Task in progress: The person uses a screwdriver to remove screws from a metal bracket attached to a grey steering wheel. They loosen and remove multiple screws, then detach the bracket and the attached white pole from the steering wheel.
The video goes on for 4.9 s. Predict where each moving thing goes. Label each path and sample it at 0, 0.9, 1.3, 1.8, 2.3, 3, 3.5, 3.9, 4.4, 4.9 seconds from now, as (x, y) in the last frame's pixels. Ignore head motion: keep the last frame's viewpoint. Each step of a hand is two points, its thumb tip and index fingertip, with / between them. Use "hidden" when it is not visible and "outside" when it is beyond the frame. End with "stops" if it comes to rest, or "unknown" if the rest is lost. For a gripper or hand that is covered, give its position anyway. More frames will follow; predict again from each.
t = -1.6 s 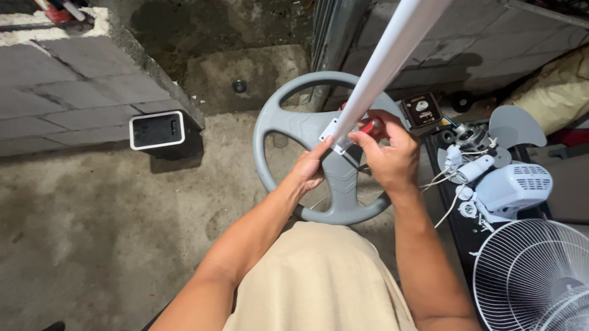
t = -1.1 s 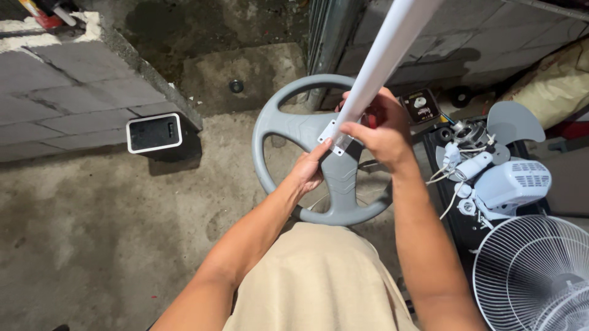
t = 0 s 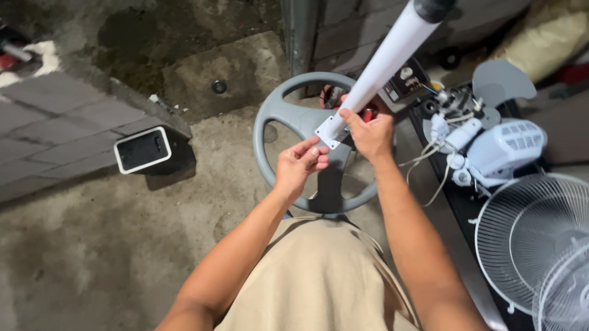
grey wheel-shaped base: (324, 142) (380, 125) (407, 118) (398, 122) (325, 131) (295, 149) (295, 146) (295, 149) (299, 149) (293, 150)
white pole with metal bracket: (385, 63) (386, 75) (384, 68) (386, 73) (339, 78) (342, 71) (339, 51) (337, 38) (327, 36) (339, 37)
red-handled screwdriver: (365, 117) (394, 121) (409, 114) (404, 117) (347, 120) (330, 120) (334, 117) (328, 125) (327, 126) (319, 131)
left hand: (315, 149)/(318, 140) (457, 192)/(456, 186) (476, 185)/(479, 183) (449, 195)/(447, 191) (315, 172)/(312, 166) (303, 157)/(311, 151) (299, 144)/(303, 137) (301, 140)/(308, 137) (303, 141)/(308, 139) (295, 142)/(307, 138)
right hand: (342, 110)/(350, 96) (373, 117)/(384, 107) (389, 112)/(402, 92) (385, 115)/(395, 93) (321, 125)/(329, 111) (297, 121)/(317, 104) (317, 113)/(331, 89) (343, 113)/(332, 107) (341, 116)/(334, 109) (331, 115)/(325, 108)

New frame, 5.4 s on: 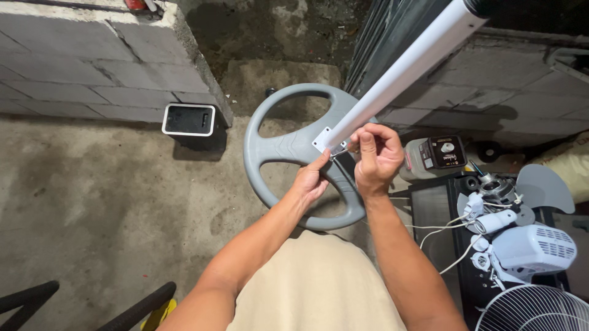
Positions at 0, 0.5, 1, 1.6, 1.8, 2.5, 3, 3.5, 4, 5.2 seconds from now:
white pole with metal bracket: (401, 72) (386, 72) (375, 67) (363, 61) (366, 61) (376, 60) (343, 56) (361, 59) (376, 59) (370, 56)
red-handled screwdriver: (353, 144) (349, 148) (339, 147) (330, 148) (332, 146) (331, 148) (330, 147) (328, 147) (331, 146) (334, 142)
right hand: (365, 133)/(367, 128) (385, 121)/(365, 142) (346, 130)/(357, 127) (336, 156)/(335, 137) (334, 141)/(346, 133) (326, 139)/(343, 130) (338, 137)/(342, 130) (336, 139)/(341, 129) (338, 141)/(340, 132) (343, 137)/(347, 128)

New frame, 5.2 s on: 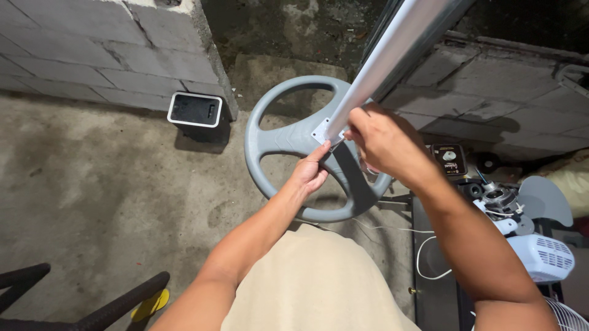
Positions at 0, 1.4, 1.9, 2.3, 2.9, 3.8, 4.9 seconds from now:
red-handled screwdriver: (341, 141) (357, 133) (353, 134) (353, 134) (343, 141) (347, 139) (343, 143)
right hand: (351, 137)/(355, 128) (346, 137)/(358, 125) (345, 136)/(360, 124) (345, 138)/(358, 124) (348, 136)/(358, 130) (364, 142)/(362, 132) (351, 141)/(363, 134)

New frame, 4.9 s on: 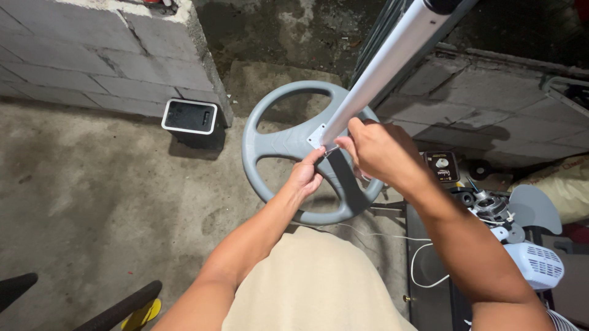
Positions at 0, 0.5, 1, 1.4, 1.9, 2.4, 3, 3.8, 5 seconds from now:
white pole with metal bracket: (382, 66) (380, 69) (380, 67) (375, 67) (369, 67) (355, 65) (353, 74) (363, 75) (353, 71)
red-handled screwdriver: (337, 147) (339, 147) (339, 145) (341, 144) (341, 141) (369, 128) hidden hidden hidden
right hand: (344, 146)/(356, 139) (351, 146)/(355, 136) (356, 160)/(349, 138) (350, 149)/(349, 136) (345, 149)/(343, 132) (363, 128)/(361, 120) (323, 151)/(330, 143) (325, 147)/(334, 147) (330, 146)/(331, 141)

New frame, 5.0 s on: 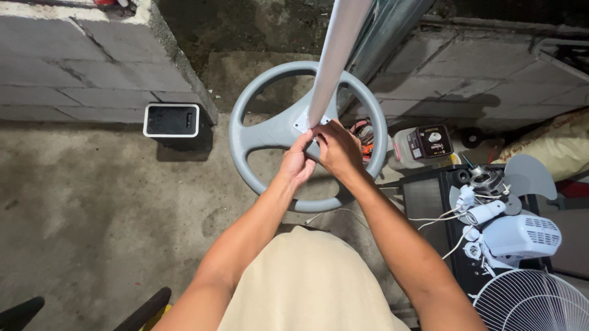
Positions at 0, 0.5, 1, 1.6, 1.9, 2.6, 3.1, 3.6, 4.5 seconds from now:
grey wheel-shaped base: (308, 134) (310, 133) (315, 134) (319, 144) (320, 149) (321, 154) (316, 151) (313, 158) (318, 158)
white pole with metal bracket: (336, 52) (352, 52) (366, 61) (371, 86) (367, 91) (357, 92) (371, 94) (364, 84) (367, 85)
left hand: (308, 133)/(314, 128) (314, 133)/(320, 130) (319, 134)/(325, 133) (321, 145)/(327, 146) (321, 149)/(327, 150) (320, 155)/(326, 155) (318, 154)/(325, 154) (311, 155)/(321, 153) (311, 155)/(320, 153)
right hand: (316, 135)/(315, 131) (330, 135)/(332, 130) (354, 138)/(358, 135) (423, 199)/(423, 202) (427, 228)/(429, 229) (417, 232)/(422, 233) (361, 167)/(382, 143) (314, 135)/(325, 123) (317, 131)/(327, 124)

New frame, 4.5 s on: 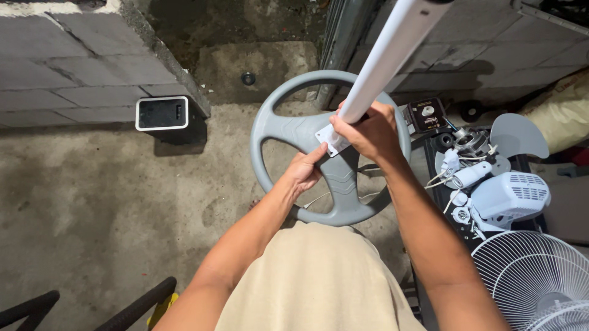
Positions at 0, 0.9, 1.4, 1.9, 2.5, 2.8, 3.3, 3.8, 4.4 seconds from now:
grey wheel-shaped base: (330, 147) (321, 145) (308, 143) (286, 145) (250, 154) (239, 154) (244, 153) (248, 157) (255, 157)
white pole with metal bracket: (381, 66) (406, 59) (415, 68) (400, 74) (325, 95) (315, 111) (307, 140) (304, 152) (307, 150)
left hand: (324, 145)/(332, 142) (320, 151)/(323, 142) (305, 142)/(312, 138) (290, 154)/(291, 144) (256, 165)/(256, 155) (246, 165)/(243, 156) (248, 164)/(245, 157) (251, 169)/(249, 163) (257, 167)/(257, 162)
right hand: (334, 120)/(342, 111) (350, 99)/(359, 92) (361, 110)/(371, 104) (364, 121)/(378, 115) (316, 130)/(317, 117) (307, 138)/(316, 133) (304, 161)/(310, 157) (303, 169)/(309, 166) (306, 176)/(312, 174)

